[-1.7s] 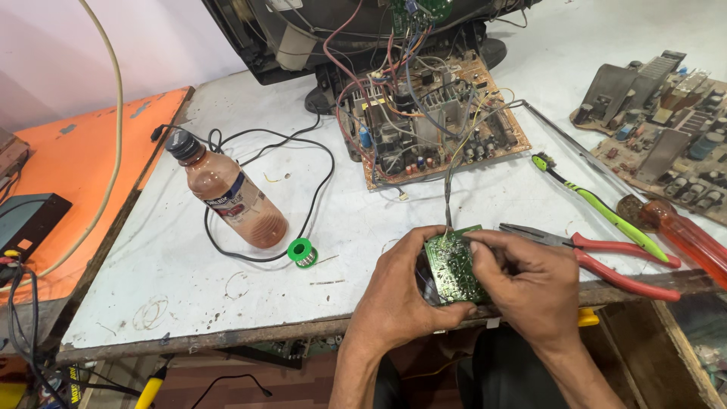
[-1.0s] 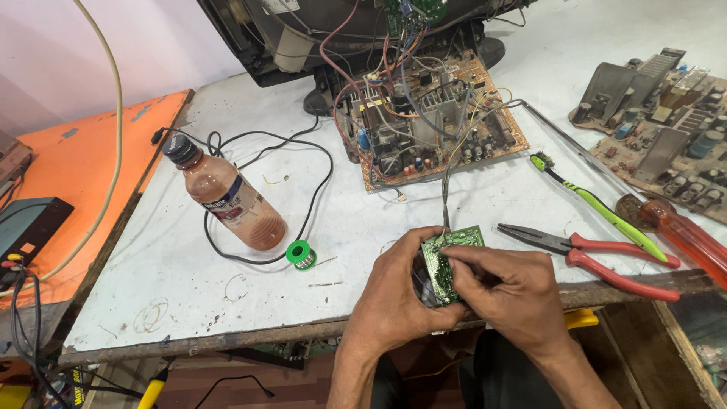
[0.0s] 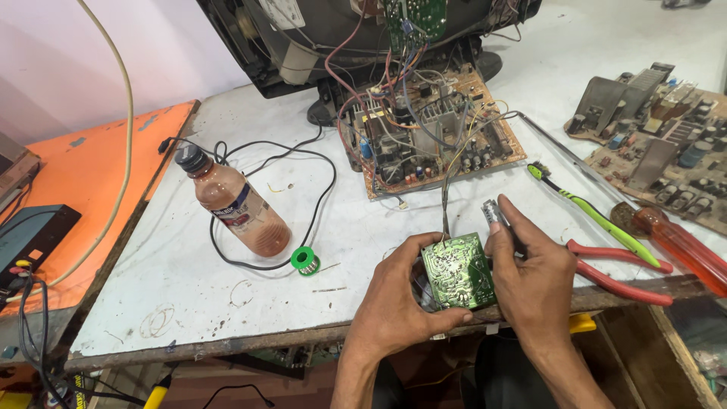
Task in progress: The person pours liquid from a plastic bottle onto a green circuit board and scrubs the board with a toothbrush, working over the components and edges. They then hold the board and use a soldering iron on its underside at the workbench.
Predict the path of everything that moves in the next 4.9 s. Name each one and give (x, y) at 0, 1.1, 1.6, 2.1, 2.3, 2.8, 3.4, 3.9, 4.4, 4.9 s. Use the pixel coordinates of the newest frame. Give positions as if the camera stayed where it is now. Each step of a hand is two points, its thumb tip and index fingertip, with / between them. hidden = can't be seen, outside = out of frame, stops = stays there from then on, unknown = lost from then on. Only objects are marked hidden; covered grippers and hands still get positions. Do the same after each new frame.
small green circuit board: (459, 273) (447, 257) (434, 252) (449, 263) stops
long red-handled screwdriver: (650, 220) (650, 220) (650, 220) (650, 220) (650, 220) (650, 220) (650, 220) (681, 196) outside outside
green solder wire spool: (304, 261) (304, 261) (304, 261) (304, 261) (310, 259) (319, 255) stops
left hand: (470, 317)/(442, 239) (462, 296)/(429, 222) (444, 287)/(421, 215) (429, 273)/(392, 228) (351, 259)/(333, 232) (328, 259)/(322, 237) stops

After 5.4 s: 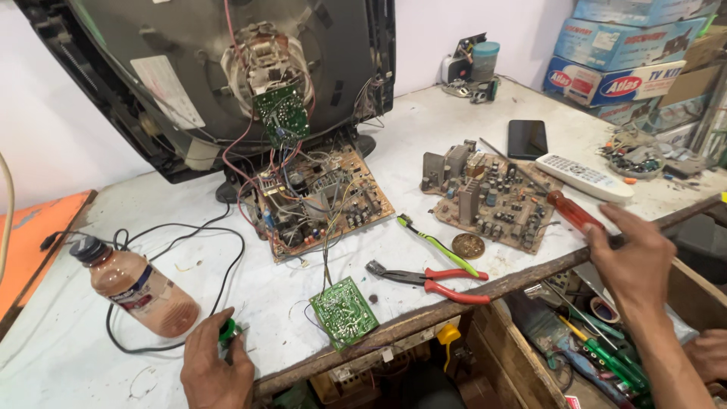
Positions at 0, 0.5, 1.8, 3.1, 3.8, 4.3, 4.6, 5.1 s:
yellow soldering iron: hidden hidden outside hidden (464, 312) (455, 312) (499, 338) (441, 390)
left hand: (236, 340)/(229, 312) (238, 338)/(227, 312) outside outside/(317, 339) (363, 360)/(316, 283) (358, 358)/(318, 293) (351, 363)/(320, 296) (352, 365)/(320, 296)
right hand: (591, 225)/(602, 207) (494, 266)/(442, 233) (464, 310)/(473, 284) (534, 355)/(525, 333) (494, 314)/(487, 301) (483, 314)/(479, 301) (510, 345)/(503, 346) (480, 408)/(469, 386)

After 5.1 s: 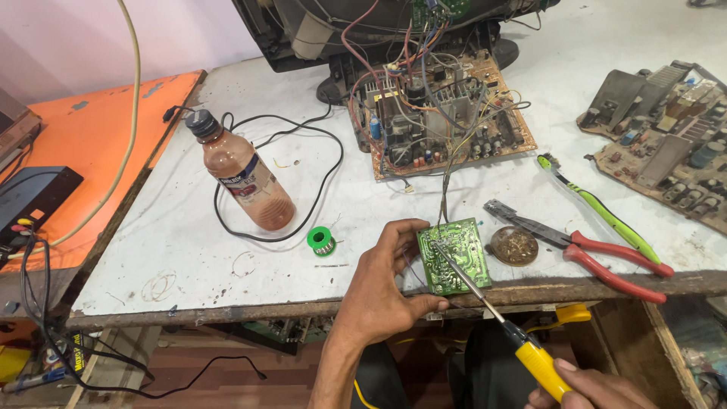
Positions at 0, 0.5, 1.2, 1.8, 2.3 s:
yellow soldering iron: (532, 356) (544, 343) (553, 337) (551, 337) (559, 355)
right hand: (569, 387)/(561, 361) (597, 372)/(578, 349) (601, 352)/(585, 339) (599, 358)/(587, 344) (597, 393)/(588, 360)

